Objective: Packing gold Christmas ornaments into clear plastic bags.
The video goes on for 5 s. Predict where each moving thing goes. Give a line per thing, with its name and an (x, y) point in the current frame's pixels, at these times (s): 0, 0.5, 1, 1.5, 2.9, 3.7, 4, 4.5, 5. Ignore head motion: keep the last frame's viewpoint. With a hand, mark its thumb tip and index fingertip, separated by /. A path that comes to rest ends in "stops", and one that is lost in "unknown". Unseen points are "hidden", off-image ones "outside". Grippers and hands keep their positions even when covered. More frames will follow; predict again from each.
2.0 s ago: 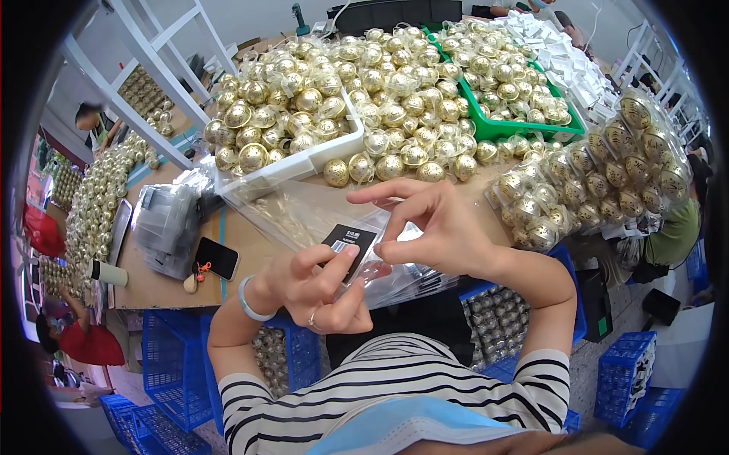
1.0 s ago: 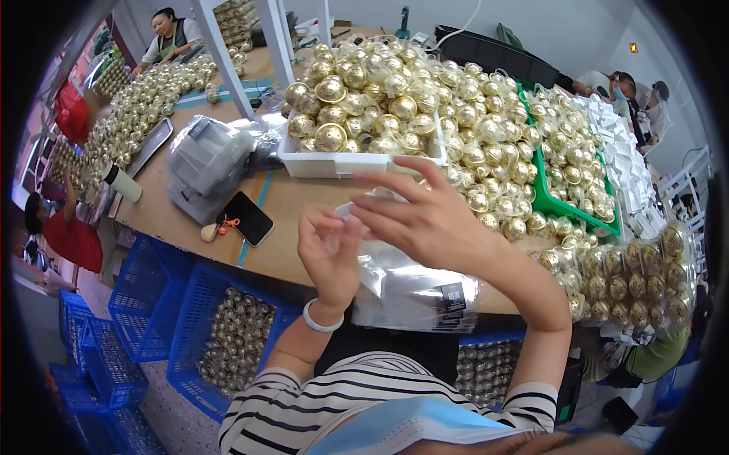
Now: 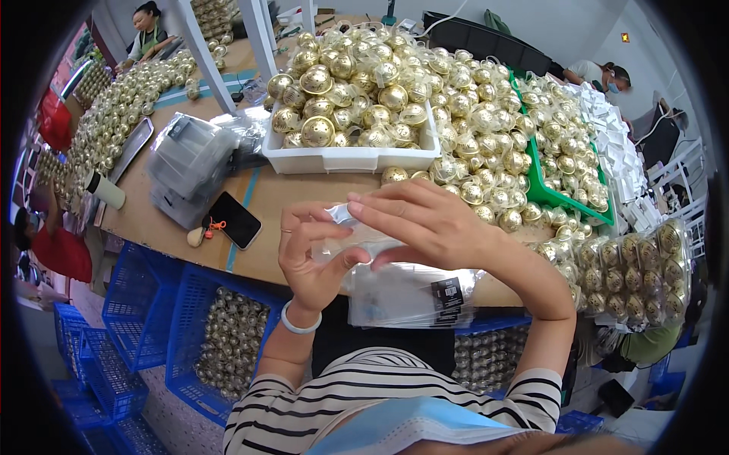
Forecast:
clear plastic bag with black label: (362, 237) (376, 234) (399, 251) (388, 255) (417, 265) (419, 264) (416, 260) (417, 258) (423, 267)
gold ball ornament: (485, 217) (485, 217) (485, 217) (485, 217) (485, 217) (493, 227) (492, 233) (491, 241) (491, 241)
gold ball ornament: hidden hidden hidden hidden hidden hidden hidden (468, 106) (508, 241)
left hand: (373, 252)/(349, 234) (381, 261)/(361, 241) (392, 281)/(385, 256) (331, 224)/(331, 221) (391, 303)/(413, 268) (395, 300)/(412, 264) (398, 301)/(416, 267) (399, 301)/(418, 268) (396, 296)/(413, 262)
right hand: (382, 260)/(360, 216) (397, 252)/(386, 221) (411, 283)/(406, 250) (387, 173)/(380, 133) (408, 275)/(405, 242) (484, 239)/(498, 217) (456, 178)/(466, 156) (454, 117)/(463, 103) (497, 252)/(511, 228)

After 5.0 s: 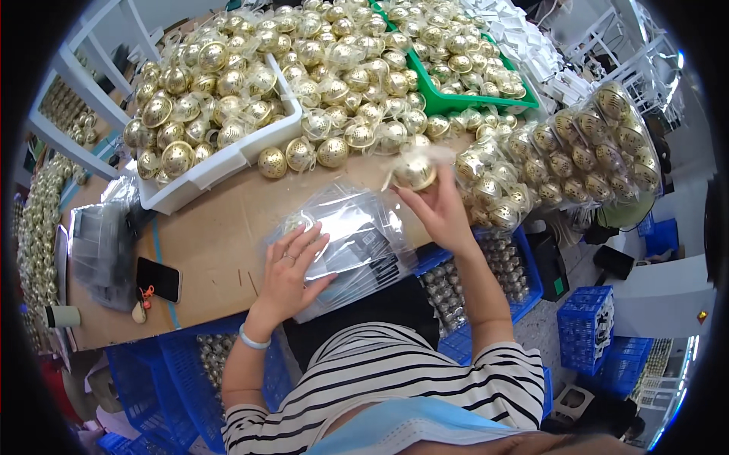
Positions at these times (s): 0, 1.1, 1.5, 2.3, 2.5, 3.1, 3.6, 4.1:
gold ball ornament: (294, 235) (291, 230) (294, 229) (286, 230) (290, 227) (287, 224) (282, 225) (281, 229)
gold ball ornament: (402, 176) (402, 176) (413, 191) (318, 222) (326, 219) (327, 213) (321, 217) (315, 222)
gold ball ornament: (415, 171) (306, 268) (305, 262) (297, 260) hidden hidden hidden hidden
gold ball ornament: hidden hidden (389, 133) (389, 133) (395, 131) (384, 230) (361, 236) (327, 253)
left hand: (328, 277)/(325, 237) (321, 283)/(323, 243) (326, 282)/(328, 236) (321, 279)/(334, 238) (324, 278)/(336, 237) (325, 277)/(331, 231) (319, 277)/(325, 230) (320, 280)/(339, 249)
right hand: (407, 188)/(413, 155) (403, 211)/(404, 199) (399, 202)/(421, 173) (364, 227)/(357, 197) (398, 144)/(396, 121) (394, 242)/(388, 204) (377, 254)/(358, 219) (352, 255)/(336, 233)

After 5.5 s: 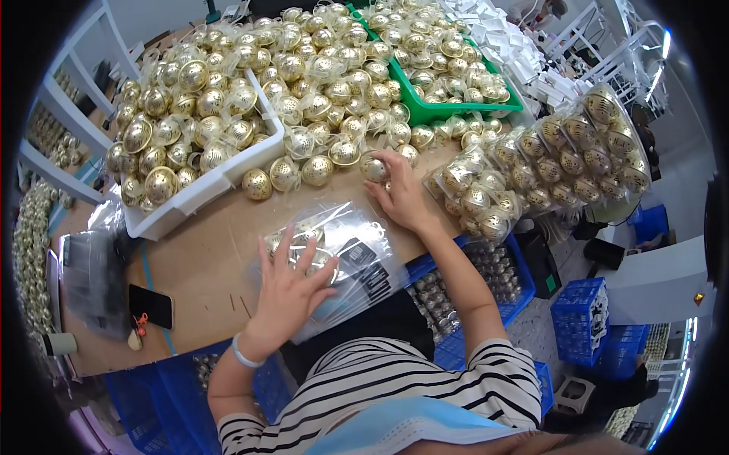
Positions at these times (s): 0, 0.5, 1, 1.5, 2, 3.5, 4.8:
clear plastic bag with black label: (325, 248) (329, 252) (325, 248) (325, 246) (326, 245) (322, 248) (311, 266)
gold ball ornament: (375, 167) (420, 210) (338, 229) (337, 225) (334, 221) hidden hidden
gold ball ornament: hidden (394, 186) (394, 186) (395, 187) (379, 232) hidden hidden
left hand: (330, 292)/(333, 261) (332, 285)/(337, 245) (331, 286)/(340, 247) (331, 283)/(342, 248) (328, 281)/(335, 234) (349, 279)/(322, 255) (302, 285)/(283, 262)
right hand: (371, 178)/(379, 151) (419, 229)/(420, 185) (352, 249)/(347, 213) (396, 205)/(386, 178) (384, 247)/(374, 215) (340, 192)/(325, 187) (346, 293)/(330, 255)

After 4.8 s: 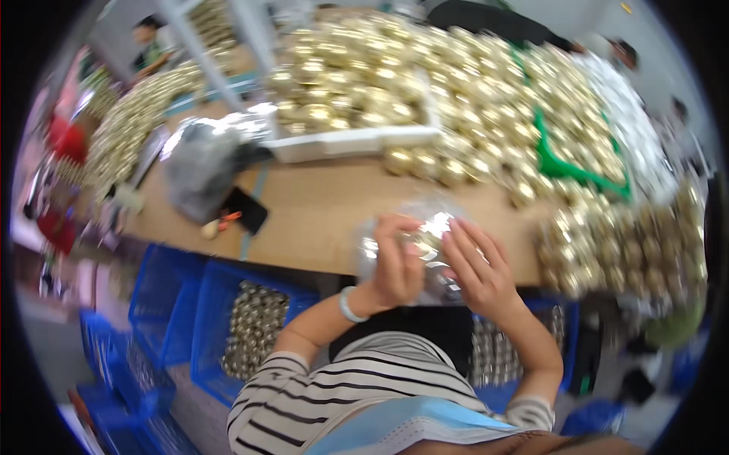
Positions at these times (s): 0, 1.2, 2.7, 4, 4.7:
clear plastic bag with black label: (424, 241) (483, 232) (580, 257) stops
left hand: (414, 248)/(410, 221) (484, 294)/(468, 275) (421, 219)/(422, 204) (436, 262)/(424, 208) (413, 253)/(394, 232)
right hand: (443, 272)/(448, 235) (504, 259)/(517, 251) (458, 252)/(484, 235) (451, 268)/(479, 247) (474, 291)/(465, 212)

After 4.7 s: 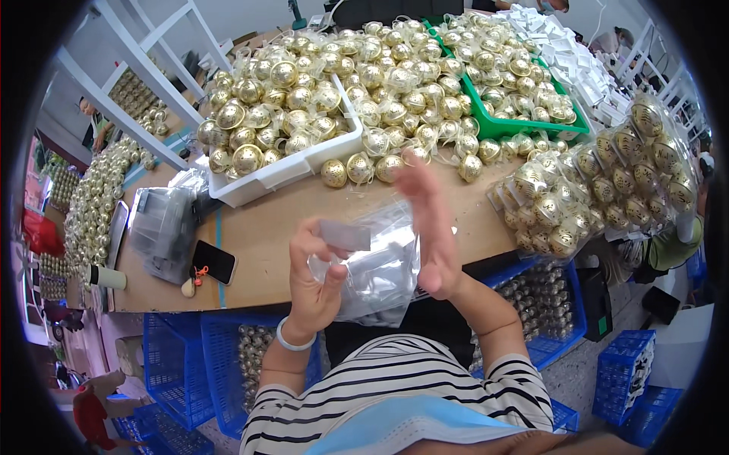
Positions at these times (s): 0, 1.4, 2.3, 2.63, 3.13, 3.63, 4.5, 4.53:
clear plastic bag with black label: (370, 256) (427, 243) (364, 276) (309, 249) (354, 286) (332, 230) (389, 247) (388, 248)
left hand: (345, 269)/(325, 252) (369, 215)/(380, 211) (390, 316)/(340, 311) (378, 302)/(328, 323) (388, 335)/(341, 332) (269, 252)/(276, 252) (369, 290)/(363, 250) (367, 289)/(361, 248)
right hand: (408, 293)/(385, 212) (440, 192)/(421, 200) (379, 282)/(377, 264) (377, 278)/(384, 276) (385, 303)/(352, 272) (267, 183)/(257, 144) (414, 177)/(412, 137) (423, 188)/(428, 147)

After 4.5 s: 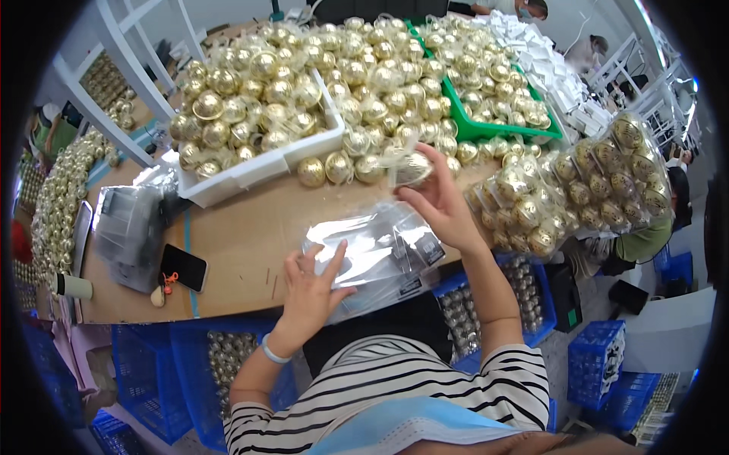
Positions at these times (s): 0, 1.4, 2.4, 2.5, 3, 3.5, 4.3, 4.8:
gold ball ornament: (411, 168) (316, 242) (315, 241) (318, 242) (313, 240) (314, 241) (312, 241) (310, 235)
gold ball ornament: hidden (371, 106) (342, 264) (341, 275) (326, 276) (325, 275) hidden hidden
gold ball ornament: (369, 168) (369, 168) (369, 168) (369, 168) (369, 168) (416, 192) (348, 233) (339, 228)
right hand: (412, 187)/(418, 146) (360, 123)/(358, 96) (360, 281)/(350, 250) (362, 283)/(346, 258) (394, 198)/(399, 188) (421, 202)/(418, 172) (357, 256)/(357, 222) (402, 187)/(409, 163)

